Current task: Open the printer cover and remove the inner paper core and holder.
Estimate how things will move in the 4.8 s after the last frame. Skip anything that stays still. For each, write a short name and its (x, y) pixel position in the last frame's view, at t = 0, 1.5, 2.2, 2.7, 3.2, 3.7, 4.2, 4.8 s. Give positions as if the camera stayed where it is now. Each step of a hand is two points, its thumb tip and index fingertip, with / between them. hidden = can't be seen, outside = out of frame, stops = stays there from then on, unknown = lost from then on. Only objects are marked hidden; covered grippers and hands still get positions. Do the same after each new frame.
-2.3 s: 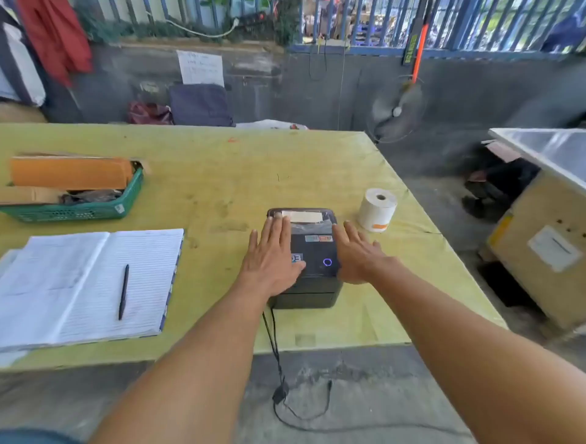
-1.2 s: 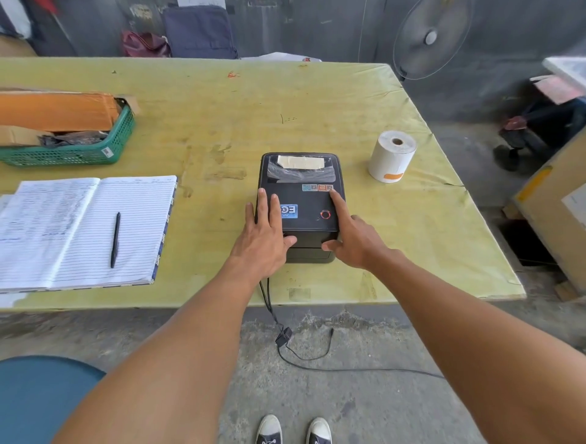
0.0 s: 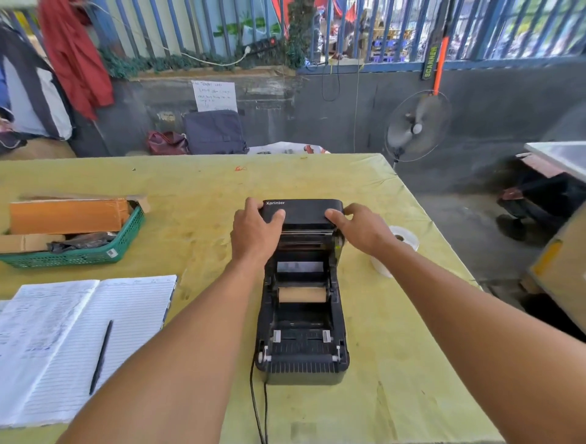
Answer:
brown cardboard core: (302, 295) (304, 291) (304, 276) (356, 286) (418, 306) (413, 310) (405, 293) (386, 299)
black holder spindle: hidden (303, 291) (304, 275) (363, 283) (426, 306) (419, 310) (438, 284) (426, 340)
black holder guide plate: (329, 293) (329, 289) (331, 272) (402, 286) (465, 342) (458, 344) stops
black holder guide plate: (276, 293) (279, 290) (279, 278) (321, 287) (388, 298) (387, 311) (378, 296) (360, 302)
left hand: (281, 209)/(264, 206) (266, 305)/(270, 277) (275, 270)/(276, 291) (341, 277)/(340, 283) (400, 295)/(397, 302) (395, 306)/(393, 310) (385, 292)/(385, 293) (366, 296)/(367, 298)
right hand: (329, 208)/(343, 215) (331, 302)/(324, 279) (321, 258)/(321, 264) (394, 268)/(390, 280) (457, 327)/(476, 341) (447, 305)/(458, 311) (463, 277)/(456, 280) (416, 308)/(419, 312)

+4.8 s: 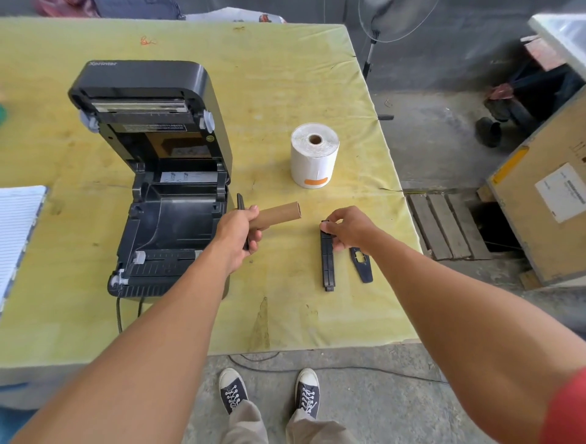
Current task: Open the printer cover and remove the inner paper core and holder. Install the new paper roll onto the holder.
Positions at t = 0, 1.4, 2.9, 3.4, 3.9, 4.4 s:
brown cardboard core: (274, 216) (310, 241) (299, 242) stops
black holder guide plate: (244, 220) (274, 239) (273, 247) stops
small orange sticker: (317, 181) (317, 181) (317, 181) (317, 181) (325, 174) (323, 127)
left hand: (257, 212)/(260, 215) (277, 237)/(269, 234) (249, 205)/(257, 194) (299, 164)/(307, 135) (332, 157)/(316, 148) (300, 119)/(297, 138)
right hand: (321, 224)/(327, 228) (300, 228)/(316, 232) (333, 212)/(335, 214) (351, 168)/(349, 167) (347, 167)/(342, 171) (315, 141)/(317, 122)

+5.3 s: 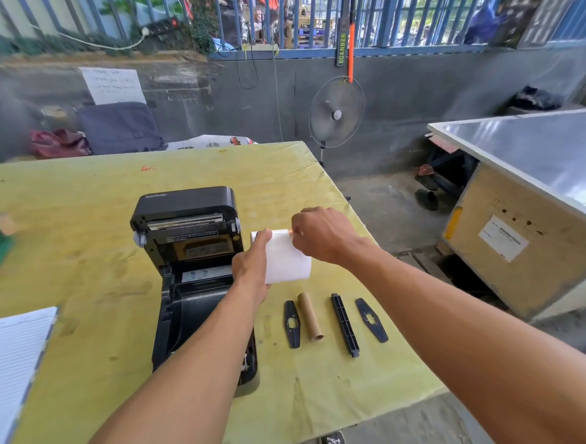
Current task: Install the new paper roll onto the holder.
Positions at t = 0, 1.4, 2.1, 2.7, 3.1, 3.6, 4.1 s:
black holder spindle: (344, 325) (344, 325) (344, 325) (344, 325) (344, 325) (345, 327) (337, 275)
white paper roll: (283, 255) (294, 234) (298, 234) (300, 268) (306, 269) (292, 255) (288, 249)
small orange sticker: (292, 233) hidden (335, 257) stops
left hand: (272, 232)/(268, 249) (283, 223)/(281, 233) (288, 219)/(283, 232) (276, 246)/(287, 257) (291, 255)/(293, 262) (275, 244)/(276, 249) (271, 236)/(271, 244)
right hand: (304, 229)/(304, 233) (340, 250)/(342, 254) (350, 261)/(347, 267) (308, 269)/(307, 274) (326, 255)/(322, 274) (336, 304)/(340, 297) (338, 258)/(344, 255)

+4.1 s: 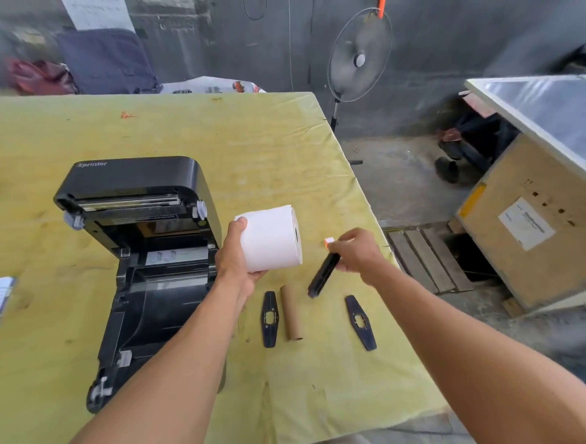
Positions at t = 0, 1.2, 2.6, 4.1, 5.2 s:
black holder spindle: (327, 269) (331, 237) (308, 249) (274, 253) hidden
black holder guide plate: (361, 322) (361, 322) (359, 324) (293, 252) (316, 253)
white paper roll: (269, 238) (271, 247) (290, 249) (258, 253) (282, 253)
left hand: (248, 222)/(251, 228) (245, 227)/(246, 234) (271, 232)/(269, 240) (231, 233)/(241, 238) (262, 232)/(268, 237)
right hand: (330, 249)/(338, 247) (350, 218)/(369, 224) (354, 313)/(360, 304) (302, 261)/(296, 254) (306, 231)/(313, 249)

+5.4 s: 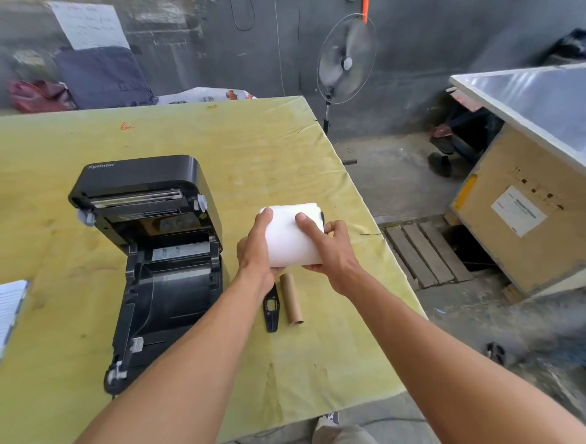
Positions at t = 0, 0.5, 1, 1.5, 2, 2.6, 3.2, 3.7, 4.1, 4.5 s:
black holder spindle: hidden (290, 221) (295, 221) (303, 226) (291, 227) (277, 236) (265, 233) (260, 237) stops
black holder guide plate: (322, 229) (336, 211) (349, 210) (357, 214) (345, 214) (340, 220) (334, 219) (332, 220) stops
black holder guide plate: (271, 306) (271, 306) (273, 310) (260, 281) (267, 231) (251, 240) (219, 238) (227, 239) (228, 236) (236, 240)
white paper roll: (292, 235) (304, 220) (315, 220) (324, 224) (311, 226) (300, 233) (289, 232) (285, 236) stops
left hand: (273, 214)/(273, 226) (249, 203)/(270, 219) (267, 283)/(261, 273) (262, 275)/(262, 283) (263, 239)/(277, 240) (243, 241)/(246, 223) (230, 246)/(230, 220) (220, 250)/(225, 230) (223, 248)/(225, 224) (232, 242)/(234, 223)
right hand: (300, 217)/(317, 232) (316, 198)/(322, 217) (329, 199)/(331, 216) (336, 203)/(340, 220) (323, 202)/(332, 220) (313, 208)/(324, 225) (302, 207)/(310, 218) (299, 212)/(308, 223) (298, 207)/(305, 218) (296, 208)/(307, 223)

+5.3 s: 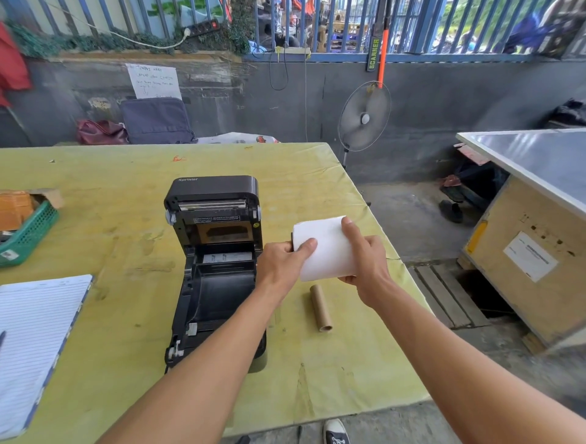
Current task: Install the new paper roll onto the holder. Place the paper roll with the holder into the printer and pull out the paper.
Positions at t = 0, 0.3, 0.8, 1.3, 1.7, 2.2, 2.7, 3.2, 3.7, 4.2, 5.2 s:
black holder guide plate: (322, 235) (307, 238) (239, 253) (247, 250) (240, 263) (242, 270) (243, 273) (245, 272) (251, 269) (247, 272) hidden
black holder guide plate: (293, 247) (242, 249) (173, 271) (189, 261) (183, 269) (187, 272) (189, 274) (191, 274) (195, 273) (193, 275) hidden
white paper roll: (324, 248) (276, 245) (209, 265) (219, 260) (213, 270) (214, 276) (216, 278) (219, 278) (224, 276) (220, 279) (221, 282)
left hand: (315, 238)/(301, 267) (263, 231)/(261, 256) (191, 252)/(191, 285) (206, 246)/(205, 277) (199, 255)/(200, 282) (205, 263)/(186, 287) (208, 265)/(176, 286) (209, 265)/(176, 283) (213, 263)/(198, 287) (212, 268)/(196, 288) (216, 291)/(210, 246)
right hand: (344, 220)/(345, 242) (291, 240)/(299, 237) (226, 249)/(236, 240) (234, 253)/(244, 244) (226, 266)/(244, 257) (227, 274)/(243, 267) (233, 278)/(240, 272) (234, 276)/(249, 273) (234, 267)/(252, 264) (233, 272)/(251, 267) (229, 297)/(227, 257)

